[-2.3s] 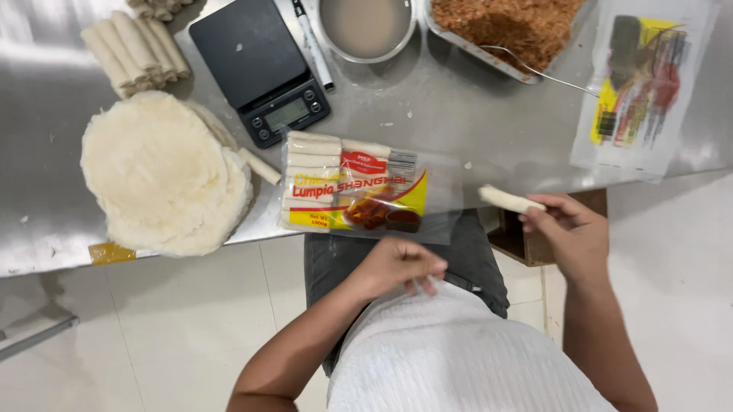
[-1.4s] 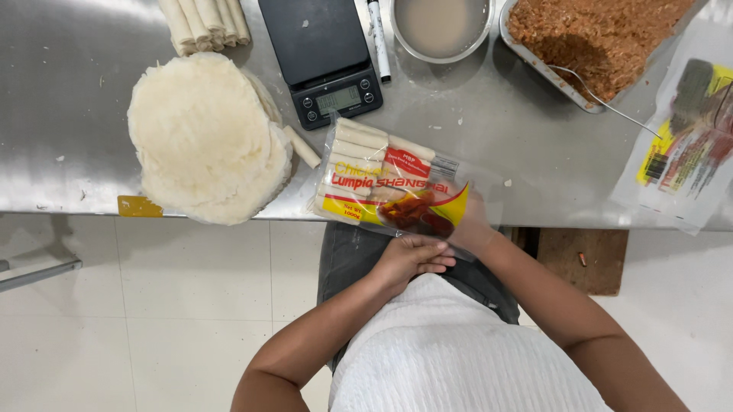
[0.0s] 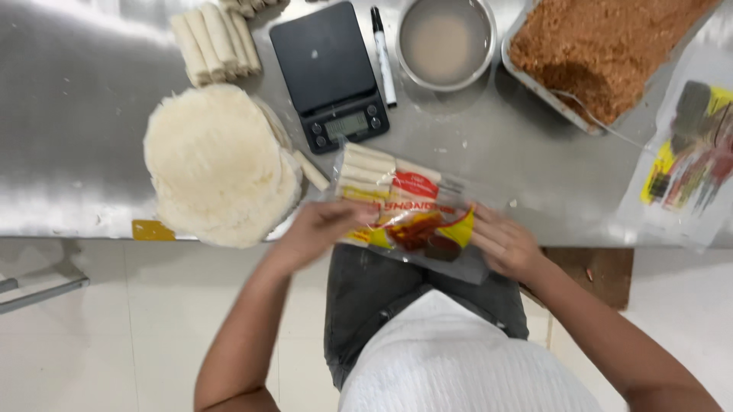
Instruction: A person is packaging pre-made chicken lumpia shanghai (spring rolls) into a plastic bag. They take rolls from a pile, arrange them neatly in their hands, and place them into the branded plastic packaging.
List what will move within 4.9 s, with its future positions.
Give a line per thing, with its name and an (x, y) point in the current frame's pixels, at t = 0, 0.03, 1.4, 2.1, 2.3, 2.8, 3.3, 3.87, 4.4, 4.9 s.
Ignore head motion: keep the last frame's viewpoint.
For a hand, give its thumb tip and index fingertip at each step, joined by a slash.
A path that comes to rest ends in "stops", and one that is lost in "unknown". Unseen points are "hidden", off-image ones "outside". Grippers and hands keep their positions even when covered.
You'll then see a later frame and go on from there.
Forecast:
bunch of three spring rolls: hidden hidden (397, 60) (456, 223) (464, 235) (455, 253) (465, 277) (496, 280) (522, 247) (421, 237)
left hand: (375, 223)/(379, 218) (355, 202)/(357, 199) (398, 77)/(385, 51) (469, 250)/(454, 214) (472, 260)/(461, 227) (479, 270)/(474, 253) (501, 275)/(496, 258) (510, 264)/(521, 262) (483, 320)/(470, 299) (459, 284)/(458, 281)
right hand: (478, 246)/(462, 238) (495, 246)/(482, 237) (423, 81)/(433, 46) (465, 258)/(491, 211) (473, 269)/(499, 225) (459, 290)/(486, 246) (485, 293)/(489, 269) (507, 312)/(517, 274) (534, 272)/(544, 244) (442, 263)/(436, 248)

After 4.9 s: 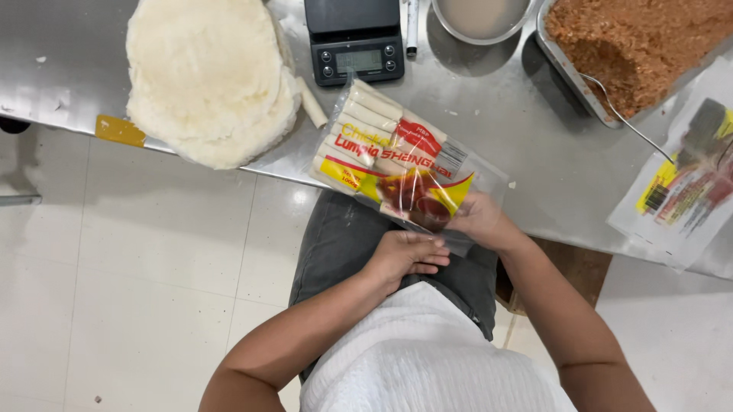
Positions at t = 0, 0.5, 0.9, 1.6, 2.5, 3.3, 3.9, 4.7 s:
printed lumpia plastic bag: (403, 166) (403, 164) (405, 164) (405, 167) (405, 173) (413, 163) (422, 150) (425, 146)
bunch of three spring rolls: (415, 197) (401, 186) hidden hidden hidden hidden hidden hidden
left hand: (445, 250)/(443, 250) (439, 251)/(437, 244) (436, 240)/(438, 238) (435, 251)/(433, 238) (420, 260)/(417, 259) (389, 140)/(388, 112) (390, 142)/(398, 106) outside
right hand: (431, 227)/(428, 211) (410, 206)/(421, 177) (434, 165)/(451, 135) (417, 152)/(379, 180) (421, 206)/(397, 174) (463, 192)/(450, 188) (469, 176)/(461, 177) outside

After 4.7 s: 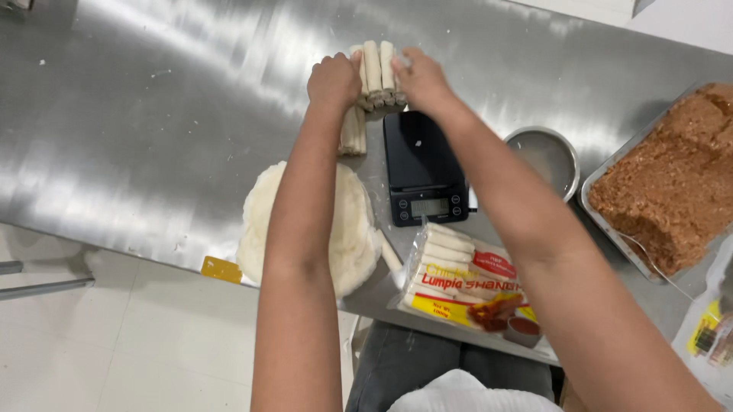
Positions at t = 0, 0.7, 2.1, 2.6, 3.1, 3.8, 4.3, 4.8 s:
stack of spring rolls: (378, 76) (627, 188) outside stops
row of five spring rolls: hidden hidden (598, 343) (580, 351) (562, 326) (575, 325) (584, 325) (591, 331)
left hand: (361, 50)/(351, 71) (588, 186)/(552, 140) (594, 362)/(590, 332) (605, 369)/(595, 343) (594, 325)/(589, 316) (604, 330)/(598, 321) (616, 333)/(609, 322) (630, 340)/(616, 329)
right hand: (386, 56)/(393, 48) (608, 216)/(628, 187) (607, 377)/(630, 355) (579, 379)/(606, 362) (640, 347)/(648, 330) (592, 339)/(616, 315) (609, 331)/(624, 312) (626, 370)/(646, 349)

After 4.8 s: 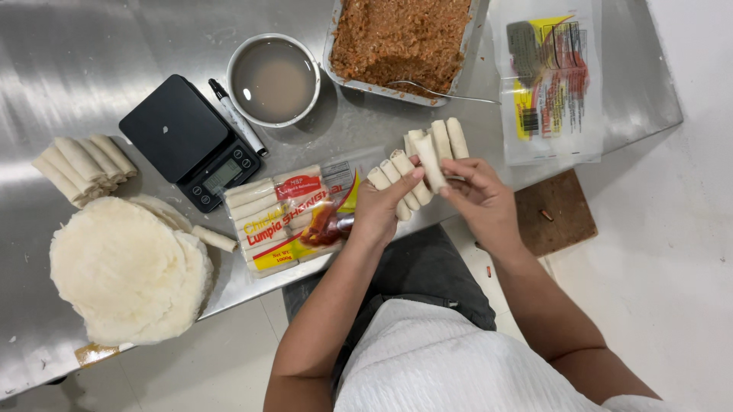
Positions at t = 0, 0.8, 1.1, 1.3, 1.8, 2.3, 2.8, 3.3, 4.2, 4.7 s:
row of five spring rolls: (399, 183) (373, 187) (372, 190) (376, 193) (375, 194) (380, 199) (396, 209) (387, 213) (394, 210) (404, 216)
single spring roll: hidden hidden hidden hidden hidden hidden (426, 171) (422, 189) (415, 193) (425, 201)
left hand: (424, 169)/(421, 166) (389, 176)/(388, 166) (387, 180)/(389, 170) (392, 182)/(394, 172) (389, 184)/(392, 173) (397, 189)/(399, 177) (416, 199)/(418, 190) (414, 204)/(404, 200) (405, 203)/(399, 201) (425, 202)/(425, 193)
right hand: (440, 195)/(445, 166) (458, 166)/(471, 140) (489, 152)/(495, 137) (482, 153)/(489, 137) (462, 159)/(459, 159) (444, 164)/(448, 159) (442, 179)/(441, 171) (427, 216)/(429, 190) (429, 216)/(426, 191) (437, 236)/(432, 199)

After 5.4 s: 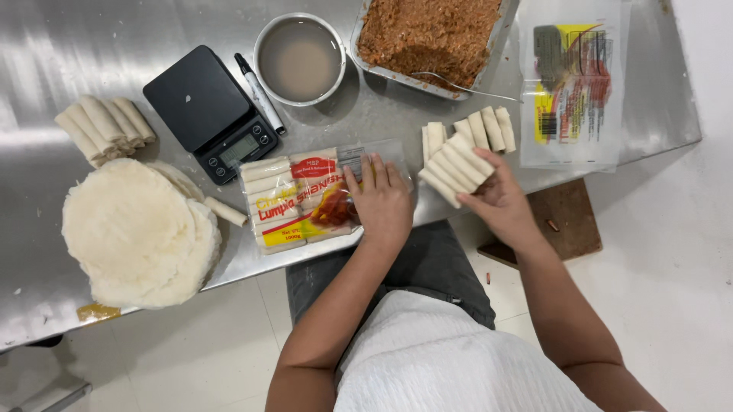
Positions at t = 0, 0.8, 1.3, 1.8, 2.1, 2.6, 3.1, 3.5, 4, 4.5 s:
printed lumpia plastic bag: (325, 195) (330, 201) (326, 198) (340, 199) (331, 196) (333, 201) (336, 200) stops
left hand: (403, 180)/(393, 165) (423, 202)/(416, 180) (435, 210)/(432, 184) (320, 210)/(314, 177) (333, 215)/(335, 185) (335, 218)/(344, 194) (314, 193)/(293, 152) (327, 201)/(325, 170) (338, 225)/(344, 199) (339, 215)/(342, 185)
right hand: (465, 204)/(480, 156) (399, 220)/(392, 178) (362, 207)/(355, 163) (384, 194)/(381, 193) (361, 206)/(358, 199) (359, 223)/(348, 201) (360, 221)/(352, 205) (356, 202)/(343, 206) (387, 176)/(361, 199) (425, 230)/(419, 228)

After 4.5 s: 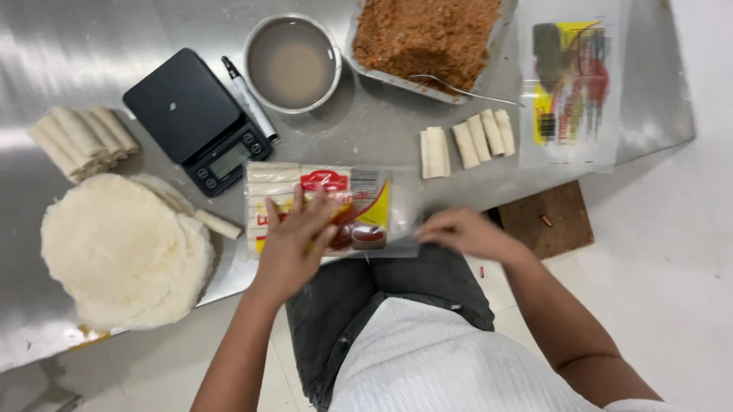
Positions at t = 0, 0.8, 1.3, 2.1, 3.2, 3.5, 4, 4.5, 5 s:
printed lumpia plastic bag: (332, 209) (331, 209) (331, 209) (331, 209) (331, 209) (331, 209) (331, 209) (319, 212) (317, 213)
bunch of three spring rolls: hidden (419, 128) (430, 177) (384, 191) (415, 226) (433, 223) (434, 217) (364, 224) (354, 226)
left hand: (335, 230)/(337, 199) (424, 152)/(407, 133) (447, 195)/(432, 168) (409, 181)/(408, 164) (439, 214)/(442, 205) (445, 205)/(443, 195) (451, 295)/(441, 300) (409, 261)/(405, 276) (416, 261)/(416, 273)
right hand: (422, 240)/(416, 237) (475, 163)/(482, 145) (446, 204)/(453, 175) (518, 142)/(524, 125) (435, 248)/(430, 222) (453, 248)/(452, 216) (448, 234)/(445, 208) (385, 238)/(372, 222) (380, 250)/(368, 222)

